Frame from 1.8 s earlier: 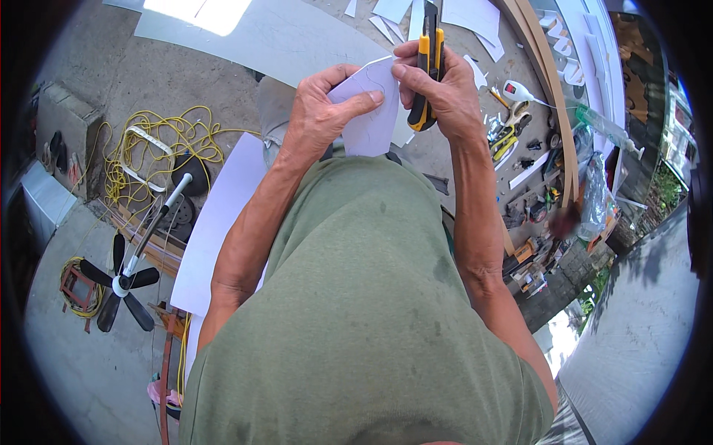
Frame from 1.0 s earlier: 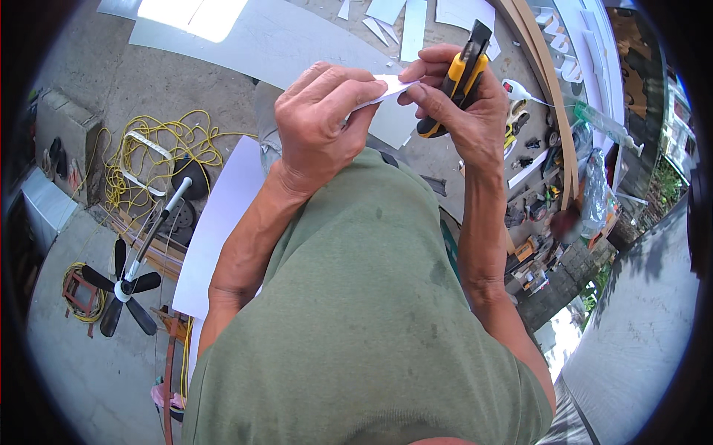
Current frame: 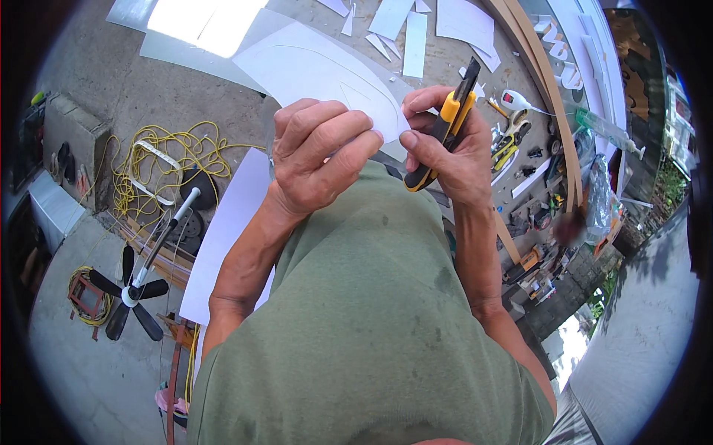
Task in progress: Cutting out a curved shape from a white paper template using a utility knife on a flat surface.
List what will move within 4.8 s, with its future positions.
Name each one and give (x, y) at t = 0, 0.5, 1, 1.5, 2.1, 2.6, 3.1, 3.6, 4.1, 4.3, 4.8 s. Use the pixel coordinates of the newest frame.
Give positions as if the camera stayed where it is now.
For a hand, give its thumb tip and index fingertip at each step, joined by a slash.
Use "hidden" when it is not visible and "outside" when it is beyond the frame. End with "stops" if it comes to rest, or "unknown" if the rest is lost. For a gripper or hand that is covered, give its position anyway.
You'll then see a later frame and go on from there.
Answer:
white template piece: (323, 85) (341, 115) (325, 115) (318, 87) (314, 86) (315, 85) (316, 86) (315, 85) (316, 84) (316, 80) (333, 106)
yellow and black utility knife: (446, 125) (410, 117) (400, 127) (387, 112) (378, 104) (371, 98) (370, 104) (372, 106) (365, 118) (370, 111) (379, 106)
left hand: (357, 129)/(375, 136) (353, 114)/(353, 102) (342, 102)/(338, 93) (336, 94)/(354, 55) (336, 106)/(345, 72) (338, 104)/(348, 75) (341, 104)/(355, 80) (340, 104)/(354, 81) (339, 106)/(352, 81) (343, 108)/(351, 83) (347, 122)/(350, 93)
right hand: (404, 135)/(415, 102) (380, 116)/(389, 106) (388, 114)/(389, 114) (383, 118)/(393, 116) (378, 112)/(387, 110) (384, 110)/(388, 108) (375, 121)/(383, 117) (372, 117)/(381, 115) (362, 128)/(373, 130) (369, 120)/(378, 123) (379, 113)/(392, 115)

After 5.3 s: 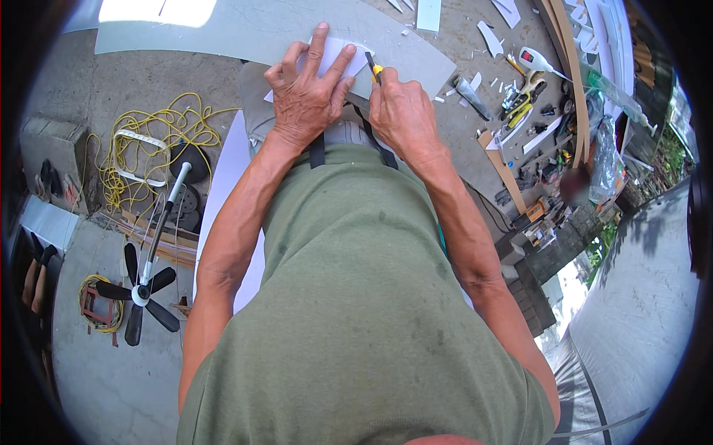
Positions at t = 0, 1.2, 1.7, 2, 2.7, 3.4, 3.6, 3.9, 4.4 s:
white template piece: (332, 62) (371, 42) (380, 48) (379, 53) (373, 61) (380, 62) (377, 59) (385, 59) (375, 79)
yellow and black utility knife: (379, 76) (462, 88) (482, 106) (479, 115) (471, 125) (474, 125) (473, 125) (474, 128) (441, 92)
left hand: (348, 79)/(352, 50) (391, 101)/(420, 84) (387, 114)/(420, 99) (386, 126)/(419, 112) (380, 132)/(410, 126) (367, 111)/(413, 100) (367, 113)/(414, 101) (374, 117)/(415, 105) (372, 76)/(371, 64)
right hand: (375, 92)/(389, 91) (432, 92)/(432, 64) (501, 117)/(478, 78) (460, 121)/(462, 80) (446, 124)/(449, 81) (432, 132)/(444, 83) (433, 131)/(442, 83) (439, 131)/(444, 81) (419, 77)/(409, 50)

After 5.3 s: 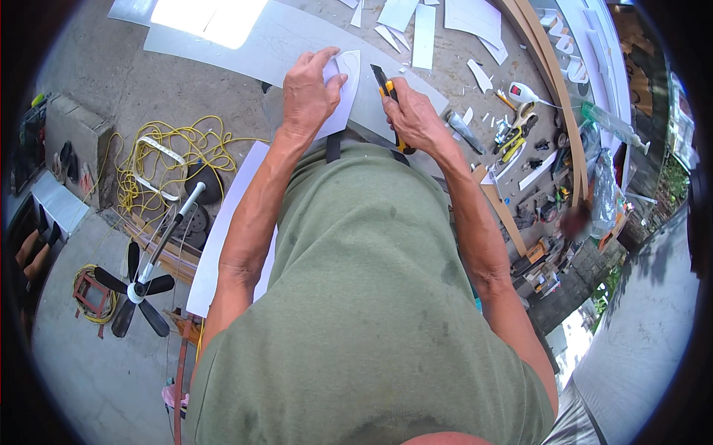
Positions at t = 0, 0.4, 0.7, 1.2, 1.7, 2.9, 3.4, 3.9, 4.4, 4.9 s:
white template piece: (340, 95) (342, 84) (343, 91) (348, 102) (349, 124) (317, 78) (318, 74) (326, 82) (326, 78) (341, 100)
yellow and black utility knife: (393, 107) (381, 81) (378, 86) (381, 94) (397, 122) (413, 84) (361, 63) (363, 66) (337, 39) (381, 65)
left hand: (346, 76)/(339, 51) (339, 95)/(345, 54) (343, 106)/(345, 64) (351, 126)/(351, 85) (354, 109)/(351, 79) (320, 48)/(308, 34) (336, 92)/(318, 44) (338, 103)/(325, 53) (340, 102)/(316, 49) (346, 104)/(336, 89)
right hand: (380, 98)/(390, 95) (375, 88)/(387, 85) (375, 93)/(387, 92) (381, 103)/(391, 100) (394, 129)/(402, 125) (401, 94)/(411, 91) (362, 74)/(371, 68) (363, 78)/(372, 70) (337, 52)/(339, 34) (364, 93)/(361, 66)

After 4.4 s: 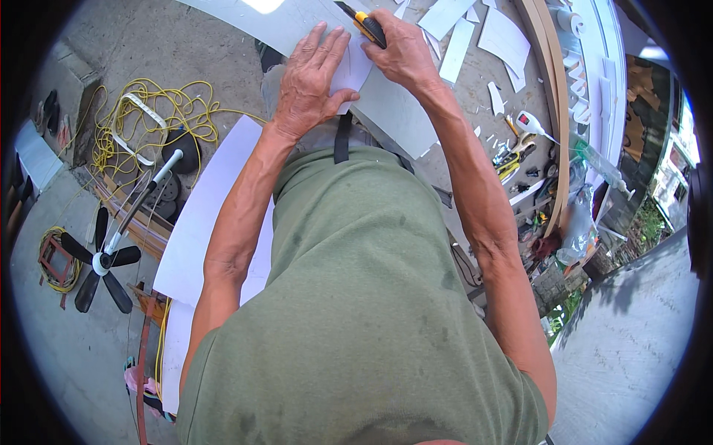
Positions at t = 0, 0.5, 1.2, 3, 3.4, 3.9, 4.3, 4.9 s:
white template piece: (349, 67) (365, 95) (362, 95) (358, 79) (360, 78) (362, 78) (381, 84) (374, 85)
yellow and black utility knife: (369, 29) (415, 69) (420, 77) (386, 73) (384, 76) (385, 77) (400, 68) (396, 72)
left hand: (356, 94)/(348, 34) (365, 99)/(363, 82) (380, 98)/(369, 90) (358, 115)/(365, 54) unknown
right hand: (365, 42)/(373, 24) (392, 93)/(395, 65) (389, 92)/(397, 65) (399, 96)/(394, 68) (396, 104)/(395, 75) (392, 110)/(396, 79) (412, 90)/(411, 77) (407, 101)/(407, 66)

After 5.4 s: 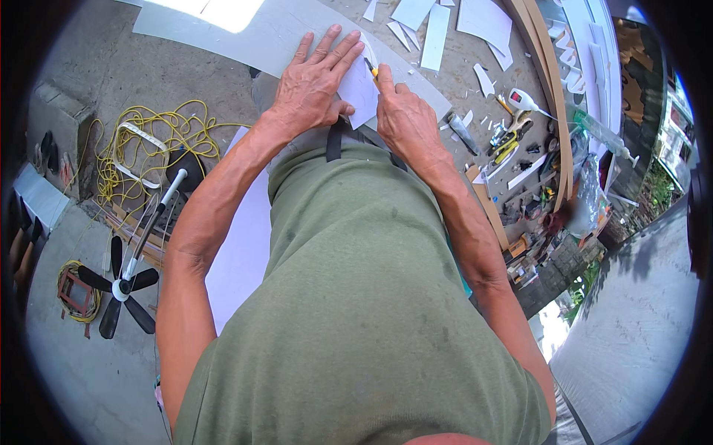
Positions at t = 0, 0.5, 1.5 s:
yellow and black utility knife: (377, 75) (373, 80) (390, 107)
right hand: (385, 102)/(386, 68) (377, 104)/(384, 76) (391, 125)/(393, 96)

